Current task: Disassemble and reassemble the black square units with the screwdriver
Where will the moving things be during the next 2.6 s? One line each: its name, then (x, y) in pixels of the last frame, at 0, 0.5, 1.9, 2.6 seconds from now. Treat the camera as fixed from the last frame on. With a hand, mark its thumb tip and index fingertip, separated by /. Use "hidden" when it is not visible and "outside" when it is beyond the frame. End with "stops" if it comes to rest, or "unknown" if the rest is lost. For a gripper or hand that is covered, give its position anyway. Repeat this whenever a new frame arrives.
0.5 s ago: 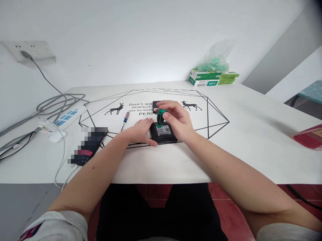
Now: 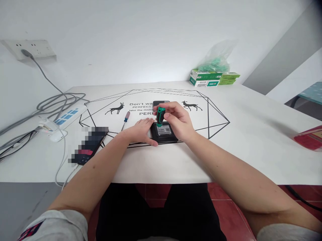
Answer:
green and black screwdriver: (160, 117) (163, 113) stops
black square unit with large white label: (164, 133) hidden (171, 139) (171, 138)
right hand: (162, 115)/(160, 108) (160, 115)/(164, 102) (161, 112)/(164, 101) (170, 105)/(166, 102)

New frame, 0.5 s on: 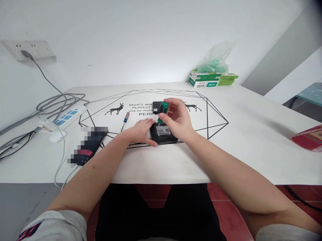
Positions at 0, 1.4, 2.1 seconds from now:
right hand: (160, 115)/(163, 102) (160, 113)/(164, 101) (169, 106)/(166, 103)

